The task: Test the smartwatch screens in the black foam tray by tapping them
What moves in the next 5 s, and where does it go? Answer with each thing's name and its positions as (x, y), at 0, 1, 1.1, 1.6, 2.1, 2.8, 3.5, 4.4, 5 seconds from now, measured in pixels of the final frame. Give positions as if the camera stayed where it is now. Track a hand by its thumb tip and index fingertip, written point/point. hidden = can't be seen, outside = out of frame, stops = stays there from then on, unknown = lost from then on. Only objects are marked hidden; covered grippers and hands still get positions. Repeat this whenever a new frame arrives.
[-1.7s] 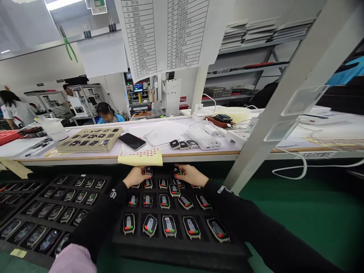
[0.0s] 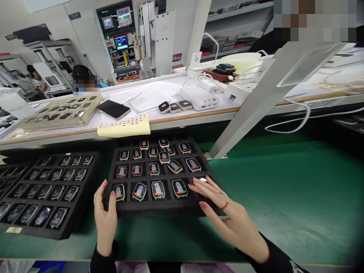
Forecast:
left hand: (111, 191)/(106, 181) (116, 208)/(119, 199) (116, 207)/(121, 199) (109, 198)/(113, 188) (121, 186)/(121, 173) (122, 185)/(113, 169) (108, 207)/(118, 197) (124, 175)/(120, 165) (122, 172)/(121, 164)
right hand: (203, 199)/(193, 183) (159, 208)/(143, 196) (150, 210)/(133, 197) (149, 196)/(138, 180) (137, 181)/(137, 175) (166, 179)/(159, 170) (176, 190)/(162, 174) (197, 193)/(183, 173) (204, 198)/(191, 179)

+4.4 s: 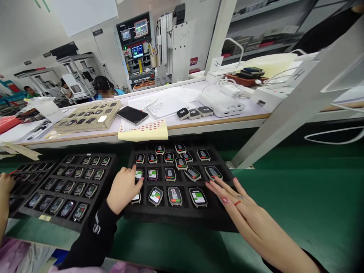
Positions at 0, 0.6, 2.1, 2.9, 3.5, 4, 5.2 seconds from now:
purple smartwatch: (139, 174) hidden (172, 191) (175, 189) (176, 192) (178, 199) (139, 177)
left hand: (141, 177)/(137, 168) (139, 174)/(138, 167) (170, 201)/(172, 175) (179, 197)/(178, 174) (171, 197)/(172, 178) (164, 199)/(175, 182) (141, 178)/(143, 165)
right hand: (221, 203)/(205, 181) (229, 210)/(214, 187) (177, 189)/(173, 185) (196, 186)/(181, 179) (177, 195)/(177, 187) (180, 196)/(180, 196) (190, 182)/(181, 170)

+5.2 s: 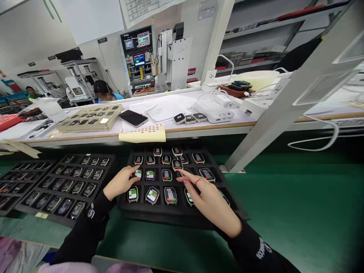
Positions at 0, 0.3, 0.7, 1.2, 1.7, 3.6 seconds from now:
left hand: (139, 178)/(142, 165) (137, 178)/(135, 162) (123, 179)/(128, 176) (123, 178)/(128, 172) (123, 185)/(126, 179) unknown
right hand: (185, 180)/(177, 169) (174, 183)/(169, 168) (193, 181)/(191, 162) (223, 183)/(218, 176) (233, 192)/(220, 179) (226, 196)/(209, 179)

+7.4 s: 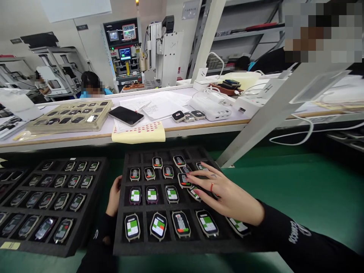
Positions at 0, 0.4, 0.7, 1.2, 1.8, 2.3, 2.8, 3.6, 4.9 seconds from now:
silver smartwatch: (184, 180) (184, 180) (185, 180) (192, 165) (198, 155) stops
right hand: (196, 189)/(183, 179) (186, 186)/(180, 171) (184, 186)/(177, 172) (189, 172)/(186, 158) (195, 162)/(193, 148) (194, 155)/(192, 143) (206, 152)/(197, 154) (191, 165)/(179, 160) (177, 154)/(173, 147)

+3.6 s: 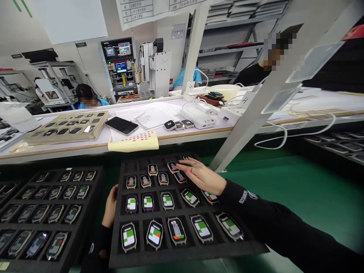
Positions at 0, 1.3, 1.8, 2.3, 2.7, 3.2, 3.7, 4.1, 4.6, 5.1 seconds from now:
right hand: (184, 171)/(173, 167) (172, 161)/(167, 154) (186, 175)/(176, 167) (191, 180)/(179, 177) (175, 184)/(162, 180) (164, 176)/(154, 174) (154, 187)/(145, 185) (140, 191)/(131, 189) (152, 183)/(143, 182) (139, 195)/(129, 186)

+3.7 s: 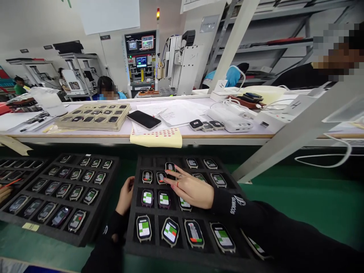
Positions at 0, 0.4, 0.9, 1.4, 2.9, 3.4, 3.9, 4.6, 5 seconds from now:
silver smartwatch: (170, 168) (170, 168) (170, 168) (170, 168) (170, 168) (170, 168) (170, 168) (170, 167) (176, 158)
right hand: (173, 184)/(162, 181) (158, 186)/(148, 182) (172, 180)/(160, 177) (156, 189)/(146, 179) (219, 192)/(196, 178) (209, 183)/(191, 174) (187, 174)/(173, 170) (168, 172)/(166, 161) (171, 162)/(171, 157)

